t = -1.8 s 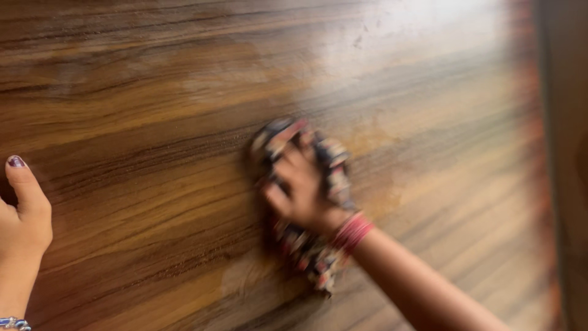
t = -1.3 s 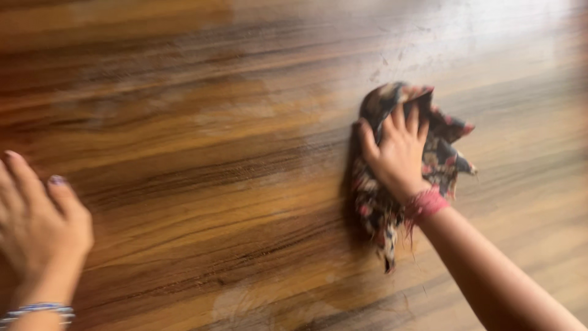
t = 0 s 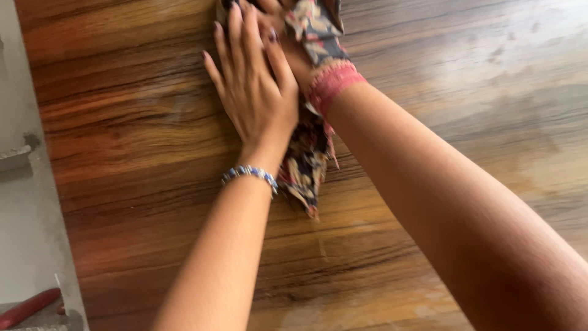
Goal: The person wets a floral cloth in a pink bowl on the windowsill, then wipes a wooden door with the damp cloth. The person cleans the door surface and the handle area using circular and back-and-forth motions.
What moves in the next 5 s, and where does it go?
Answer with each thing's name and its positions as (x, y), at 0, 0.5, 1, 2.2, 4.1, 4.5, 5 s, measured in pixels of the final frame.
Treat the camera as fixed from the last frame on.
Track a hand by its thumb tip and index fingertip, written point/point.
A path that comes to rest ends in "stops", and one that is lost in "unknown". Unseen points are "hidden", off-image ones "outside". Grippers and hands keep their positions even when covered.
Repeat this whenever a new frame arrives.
dark floral cloth: hidden (269, 94) (270, 176) (215, 129) (271, 103) (290, 125) (330, 192)
left hand: (270, 43)/(244, 5) (234, 103)/(204, 76) (253, 214)/(237, 185) (230, 103)/(214, 80) (269, 84)/(270, 60) (293, 117)/(290, 91) (340, 188)/(339, 156)

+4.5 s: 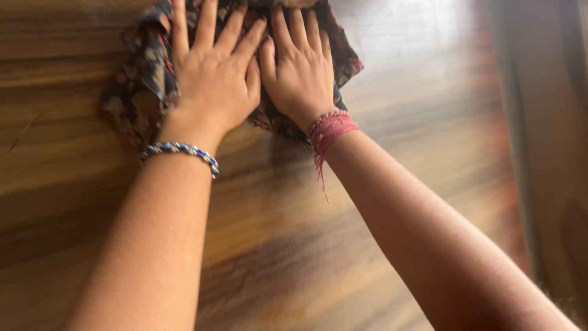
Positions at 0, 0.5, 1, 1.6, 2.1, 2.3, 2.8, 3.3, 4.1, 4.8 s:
dark floral cloth: (241, 69) (280, 166) (278, 133) (290, 53) (295, 93) (308, 121) (324, 196) (324, 112) (340, 4) (373, 66)
left hand: (254, 61)/(260, 24) (297, 164)/(304, 129) (298, 136)/(310, 101) (316, 53)/(323, 20) (319, 92)/(324, 60) (330, 124)/(338, 89) (345, 195)/(353, 157) (348, 119)/(362, 84) (363, 10)/outside (397, 64)/(399, 30)
right hand: (269, 45)/(280, 5) (308, 153)/(325, 111) (308, 124)/(331, 88) (326, 42)/(346, 9) (328, 82)/(347, 51) (342, 113)/(362, 76) (355, 178)/(377, 144) (363, 93)/(375, 77) outside (406, 48)/(412, 26)

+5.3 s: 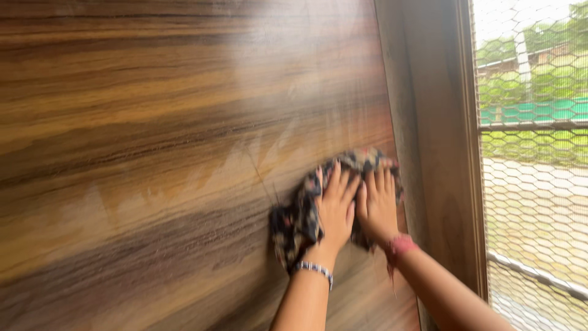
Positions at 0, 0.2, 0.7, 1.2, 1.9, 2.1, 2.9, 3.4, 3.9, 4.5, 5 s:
dark floral cloth: (336, 207) (335, 234) (308, 143) (279, 81) (296, 194) (287, 222) (279, 153) (272, 94) (295, 228) (258, 218) (280, 184)
left hand: (356, 204)/(357, 175) (351, 232)/(353, 203) (328, 147)/(329, 115) (308, 71)/(304, 47) (312, 190)/(306, 160) (305, 216)/(297, 188) unknown
right hand: (363, 187)/(371, 166) (361, 219)/(369, 193) (336, 125)/(343, 103) (315, 51)/(316, 49) (318, 177)/(324, 149) (312, 205)/(318, 174) unknown

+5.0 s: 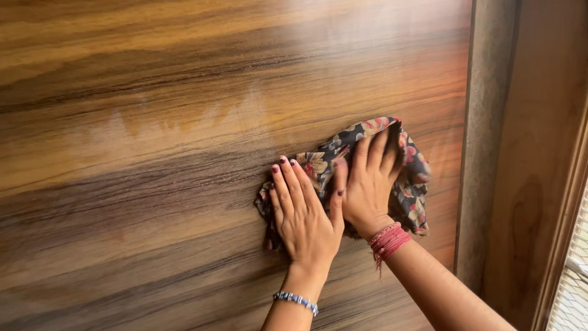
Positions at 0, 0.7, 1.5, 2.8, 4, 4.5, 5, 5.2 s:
dark floral cloth: (345, 182) (366, 137) (367, 270) (301, 158) (289, 27) (255, 235) (266, 124) (245, 23)
left hand: (334, 188)/(292, 160) (355, 129)/(357, 89) (365, 264)/(374, 236) (272, 160)/(275, 117) (246, 12)/outside (223, 240)/(225, 199) (210, 128)/(202, 67) outside
right hand: (336, 164)/(366, 132) (367, 118)/(378, 86) (377, 256)/(392, 228) (288, 150)/(301, 105) (280, 2)/outside (245, 229)/(250, 183) (245, 108)/(254, 33) outside

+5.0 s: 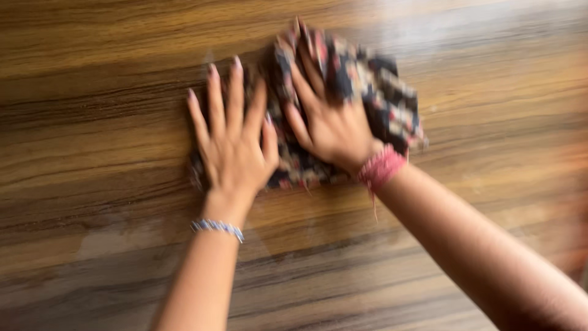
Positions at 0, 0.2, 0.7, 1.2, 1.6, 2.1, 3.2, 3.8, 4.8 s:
dark floral cloth: (305, 120) (287, 51) (280, 106) (264, 230) (221, 166) (194, 150) (238, 196) (337, 193) (475, 223)
left hand: (267, 125)/(261, 84) (246, 38)/outside (233, 117)/(226, 69) (235, 235)/(230, 204) (197, 167)/(196, 134) (173, 157)/(172, 123) (224, 203)/(218, 173) (331, 199)/(328, 164) (481, 206)/(485, 175)
right hand: (289, 109)/(293, 58) (271, 23)/outside (262, 104)/(275, 53) (249, 225)/(251, 186) (209, 161)/(210, 117) (193, 148)/(203, 110) (235, 194)/(231, 163) (347, 191)/(344, 161) (494, 206)/(500, 185)

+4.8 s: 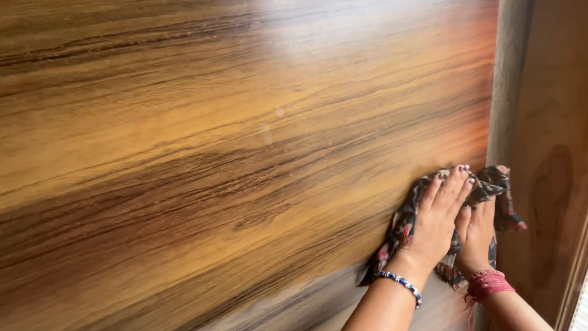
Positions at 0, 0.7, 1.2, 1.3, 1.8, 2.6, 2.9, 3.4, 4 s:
dark floral cloth: (446, 228) (361, 270) (251, 255) (221, 253) (148, 258) (341, 56) (361, 71) outside outside
left hand: (457, 212)/(467, 176) (358, 273)/(374, 223) (231, 276)/(231, 217) (200, 282)/(194, 223) (123, 276)/(99, 212) (331, 64)/outside (347, 75)/outside outside unknown
right hand: (463, 206)/(470, 181) (371, 253)/(383, 214) (251, 249)/(280, 192) (216, 251)/(246, 185) (131, 255)/(130, 169) (349, 48)/outside (371, 55)/outside outside unknown

